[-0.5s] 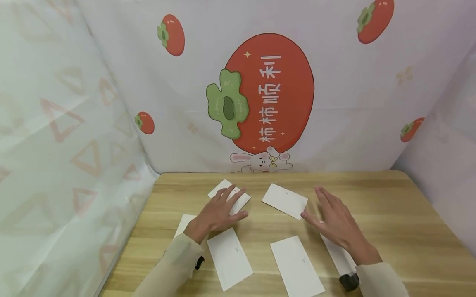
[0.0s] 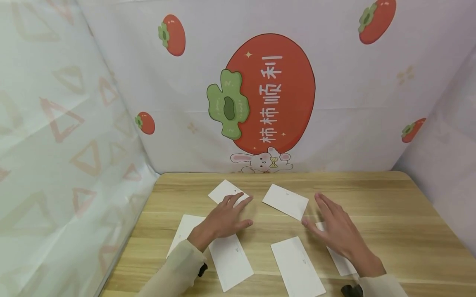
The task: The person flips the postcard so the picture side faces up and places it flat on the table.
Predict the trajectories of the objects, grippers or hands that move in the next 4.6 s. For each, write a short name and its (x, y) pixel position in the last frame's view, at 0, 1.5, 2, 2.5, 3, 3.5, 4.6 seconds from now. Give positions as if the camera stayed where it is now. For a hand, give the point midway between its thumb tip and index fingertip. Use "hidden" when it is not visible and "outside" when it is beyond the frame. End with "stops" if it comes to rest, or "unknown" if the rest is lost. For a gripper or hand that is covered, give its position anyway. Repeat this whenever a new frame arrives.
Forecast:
left hand: (252, 210) (274, 239) (278, 245) (280, 251) stops
right hand: (311, 208) (302, 251) (303, 263) (304, 275) (302, 277) stops

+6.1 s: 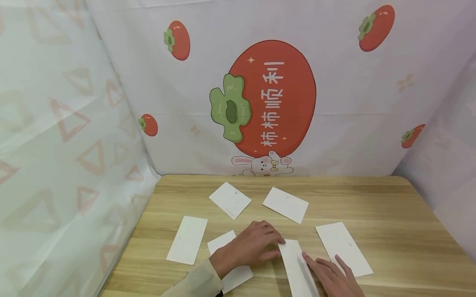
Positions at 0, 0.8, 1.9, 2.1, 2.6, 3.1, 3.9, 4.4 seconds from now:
white postcard with blue calligraphy: (300, 270) (294, 263) (296, 253) (296, 253) (293, 253) (292, 255) stops
left hand: (283, 250) (279, 244) (274, 240) (274, 239) (272, 238) (274, 241) (273, 252) (276, 250)
right hand: (302, 282) (307, 283) (323, 266) (322, 261) (317, 255) (311, 262) (309, 266) (315, 264)

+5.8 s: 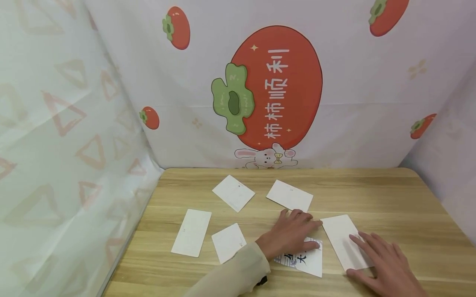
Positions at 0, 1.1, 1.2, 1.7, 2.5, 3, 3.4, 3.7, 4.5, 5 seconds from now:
postcard with dark green front: (349, 242) (349, 242) (349, 242) (349, 243) (350, 245) (355, 243) (358, 239) (362, 235) (364, 231) (365, 229)
left hand: (322, 235) (330, 234) (331, 234) (328, 228) (328, 225) (330, 222) (331, 219) (331, 220) (332, 222) (335, 225)
right hand: (350, 257) (355, 252) (354, 253) (353, 256) (354, 258) (363, 254) (373, 251) (377, 248) (389, 238) (395, 231)

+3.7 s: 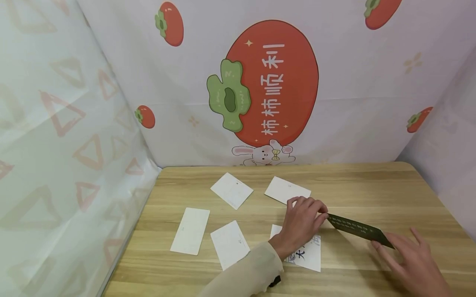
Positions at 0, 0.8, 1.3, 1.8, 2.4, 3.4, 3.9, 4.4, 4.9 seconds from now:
left hand: (329, 215) (330, 217) (333, 220) (331, 224) (331, 228) (332, 228) (329, 227) (312, 216) (296, 209)
right hand: (375, 242) (387, 232) (392, 225) (382, 224) (375, 228) (380, 233) (373, 230) (348, 220) (331, 212)

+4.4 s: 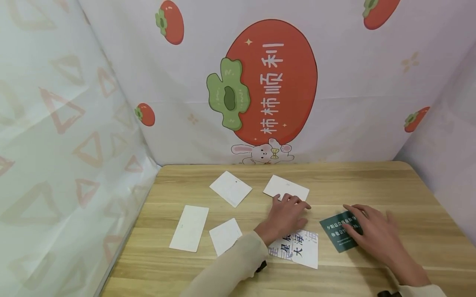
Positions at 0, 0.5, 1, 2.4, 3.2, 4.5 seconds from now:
left hand: (310, 215) (294, 207) (282, 199) (273, 191) (274, 189) (272, 184)
right hand: (345, 218) (329, 211) (321, 205) (300, 196) (299, 196) (311, 193)

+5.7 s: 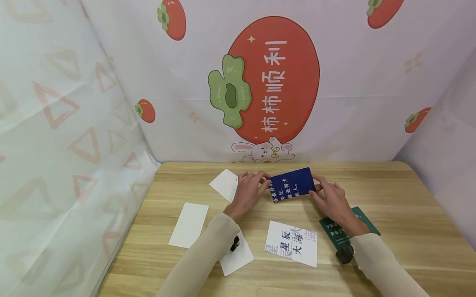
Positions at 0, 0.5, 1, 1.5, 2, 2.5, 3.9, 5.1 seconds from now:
postcard with navy blue front: (292, 185) (290, 187) (289, 190) (287, 194) (285, 198) (283, 200) stops
left hand: (270, 180) (270, 181) (269, 185) (268, 188) (267, 192) (266, 192) (256, 195) (236, 206)
right hand: (313, 184) (312, 185) (310, 191) (305, 195) (304, 201) (302, 204) (283, 212) (263, 226)

